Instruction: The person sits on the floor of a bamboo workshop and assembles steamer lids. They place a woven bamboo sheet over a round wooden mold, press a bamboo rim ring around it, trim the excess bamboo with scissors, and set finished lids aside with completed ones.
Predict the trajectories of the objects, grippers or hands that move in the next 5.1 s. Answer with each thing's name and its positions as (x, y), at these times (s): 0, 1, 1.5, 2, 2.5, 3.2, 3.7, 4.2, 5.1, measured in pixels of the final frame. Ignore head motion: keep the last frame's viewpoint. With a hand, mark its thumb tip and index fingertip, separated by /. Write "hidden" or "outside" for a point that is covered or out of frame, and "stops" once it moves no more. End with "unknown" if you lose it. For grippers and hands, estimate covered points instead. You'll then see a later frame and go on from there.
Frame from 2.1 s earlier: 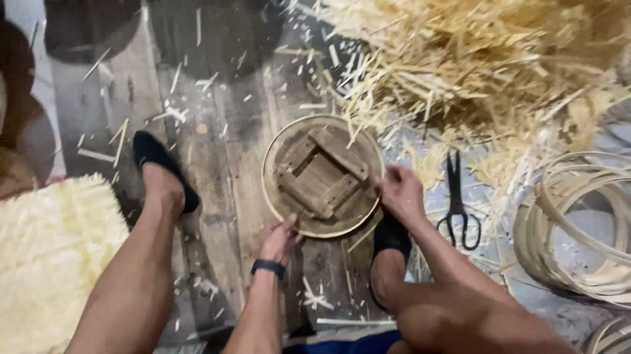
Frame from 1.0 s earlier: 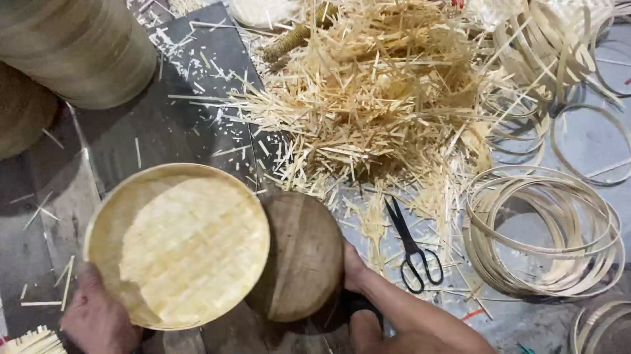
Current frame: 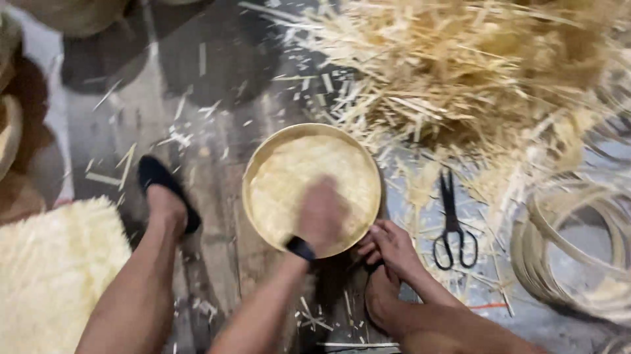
round woven bamboo lid: (312, 190) (256, 138) (135, 91) (139, 107) stops
woven bamboo sheet: (49, 285) (49, 285) (49, 285) (2, 323) (126, 168) (319, 190) (354, 193) (320, 187) (315, 184)
left hand: (335, 202)/(326, 182) (257, 195)/(266, 185) (175, 143)/(171, 128) (126, 267)/(69, 270) (175, 236)/(178, 206) (268, 208)/(256, 214) (336, 240)/(338, 235) (272, 205)/(260, 204) (290, 186)/(245, 166)
right hand: (376, 228)/(370, 224) (372, 235)/(374, 231) (380, 239)/(380, 231) (371, 229)/(377, 228) (392, 206)/(380, 207) (361, 197)/(374, 179) (329, 226)/(325, 208) (331, 223)/(329, 195) (573, 232)/(573, 220)

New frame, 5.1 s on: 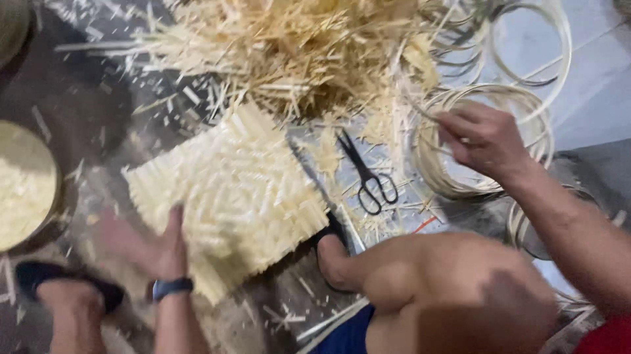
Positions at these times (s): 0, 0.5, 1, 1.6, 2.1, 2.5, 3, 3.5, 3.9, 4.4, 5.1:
woven bamboo sheet: (229, 199) (229, 199) (229, 199) (229, 199) (229, 199) (229, 199) (240, 184) (231, 187) (242, 192) (243, 205) (237, 195)
bamboo rim ring: (488, 54) (176, 147) (211, 182) (226, 189) (236, 190) (233, 185) (239, 186) (227, 186) (239, 191) (241, 205) (237, 198)
left hand: (184, 205)/(122, 207) (70, 216)/(97, 199) (142, 224)/(144, 218) (178, 230)/(171, 230) (188, 230)/(183, 232) (184, 227)/(179, 227) (202, 145)/(198, 135) (190, 134)/(195, 139) (201, 142)/(204, 152) (174, 180)/(180, 188) (155, 220)/(172, 227)
right hand: (442, 131)/(436, 120) (235, 88)/(218, 50) (259, 146)/(251, 129) (269, 154)/(273, 146) (275, 155)/(278, 148) (277, 150)/(278, 146) (245, 259)/(224, 227) (194, 132)/(197, 127) (237, 125)/(246, 136) (247, 137)/(260, 152) (300, 153)/(297, 155)

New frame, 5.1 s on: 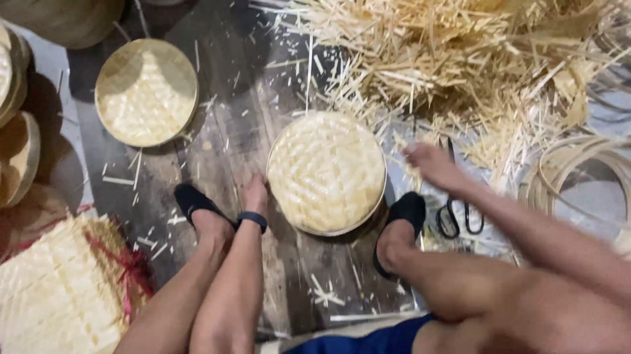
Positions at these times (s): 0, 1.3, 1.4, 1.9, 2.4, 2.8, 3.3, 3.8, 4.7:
round wooden mold: hidden (328, 179) (326, 178) (332, 169) (331, 165) (328, 165) (334, 165) (335, 166) (331, 183)
black scissors: (456, 192) (459, 193) (459, 195) (457, 200) (449, 192) (411, 155) (400, 141) (381, 132) (377, 140)
left hand: (253, 169)/(263, 180) (356, 158)/(304, 154) (358, 155)/(308, 151) (375, 167)/(336, 134) (369, 171)/(339, 134) (364, 176)/(334, 135) (363, 190)/(351, 140) (357, 198)/(357, 148) (373, 192)/(338, 162)
right hand: (411, 153)/(405, 153) (441, 188)/(467, 177) (447, 197)/(470, 187) (457, 227)/(476, 210) (443, 205)/(462, 204) (413, 174)/(439, 170) (404, 157)/(436, 147) (401, 151)/(420, 137) (397, 157)/(412, 139)

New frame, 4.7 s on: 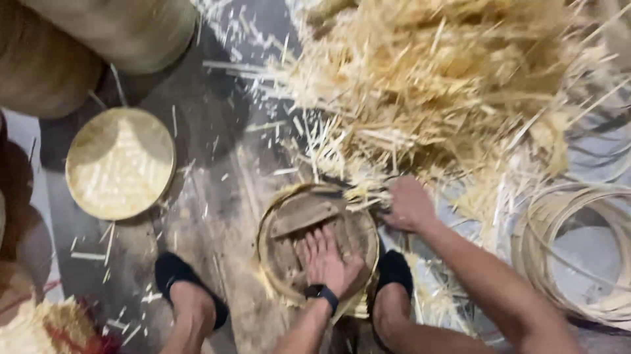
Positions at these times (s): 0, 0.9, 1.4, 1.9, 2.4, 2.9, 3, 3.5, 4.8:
left hand: (361, 253)/(323, 222) (340, 282)/(331, 234) (321, 273)/(333, 246) (360, 253)/(322, 216) (343, 264)/(327, 214) (330, 275)/(339, 230) (329, 275)/(339, 231) (362, 242)/(324, 215) (353, 258)/(328, 225)
right hand: (383, 212)/(397, 193) (392, 209)/(406, 195) (391, 208)/(402, 189) (382, 206)/(398, 194) (382, 201)/(394, 179) (386, 197)/(396, 184) (374, 197)/(387, 180) (380, 202)/(394, 180) (382, 208)/(396, 193)

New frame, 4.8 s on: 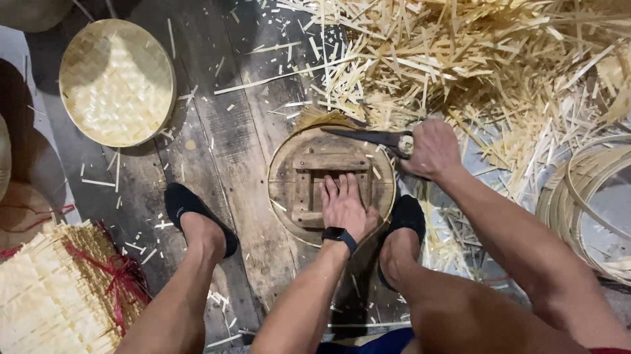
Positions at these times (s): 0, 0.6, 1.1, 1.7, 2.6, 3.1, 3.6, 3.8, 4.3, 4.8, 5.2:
round wooden mold: (331, 186) (334, 187) (334, 191) (341, 193) (329, 192) (331, 168) (329, 163) (330, 158) (330, 162) stops
bamboo rim ring: (331, 186) (334, 187) (334, 191) (341, 193) (329, 192) (331, 168) (329, 163) (330, 158) (330, 162) stops
black scissors: (386, 139) (396, 140) (399, 143) (442, 144) stops
left hand: (371, 211)/(347, 174) (349, 217)/(353, 185) (336, 224)/(351, 200) (364, 123)/(355, 122) (278, 163)/(271, 167) (310, 228)/(308, 225) (321, 228)/(318, 226) (325, 226)/(322, 226) (327, 226)/(335, 230) (334, 226)/(342, 229) (350, 228)/(352, 236)
right hand: (409, 160)/(427, 145) (426, 155)/(435, 144) (423, 156)/(436, 144) (408, 177)/(417, 172) (391, 197)/(392, 196) (387, 199)/(388, 196) (389, 193)/(391, 208) (383, 211)/(384, 218) (385, 215)/(385, 213) (390, 204)/(391, 207) (456, 194)/(471, 162)

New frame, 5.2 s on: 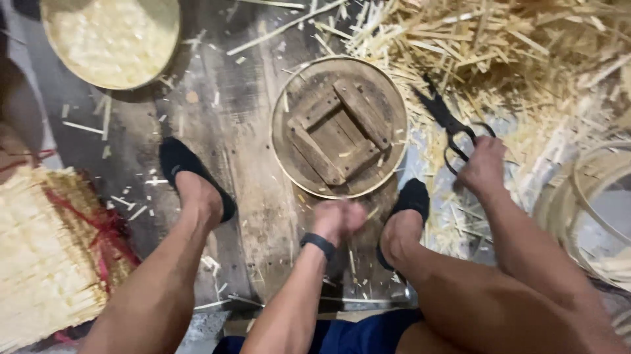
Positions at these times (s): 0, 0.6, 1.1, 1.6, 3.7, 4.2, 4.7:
round wooden mold: (339, 127) (330, 144) (334, 156) (328, 151) (415, 107) (331, 123) (327, 123)
bamboo rim ring: (339, 127) (331, 144) (335, 155) (329, 151) (114, 11) stops
black scissors: (453, 125) (447, 163) (418, 135) (440, 108) stops
left hand: (350, 195)/(351, 203) (376, 185)/(359, 152) (387, 182)/(367, 152) (246, 168)/(271, 165) (149, 75)/(148, 55) (254, 120)/(264, 129) (86, 223)/(30, 238)
right hand: (459, 173)/(479, 141) (449, 182)/(469, 173) (432, 153)/(447, 148) (342, 198)/(344, 166) outside/(397, 17) (387, 111)/(369, 118) (395, 157)/(389, 161)

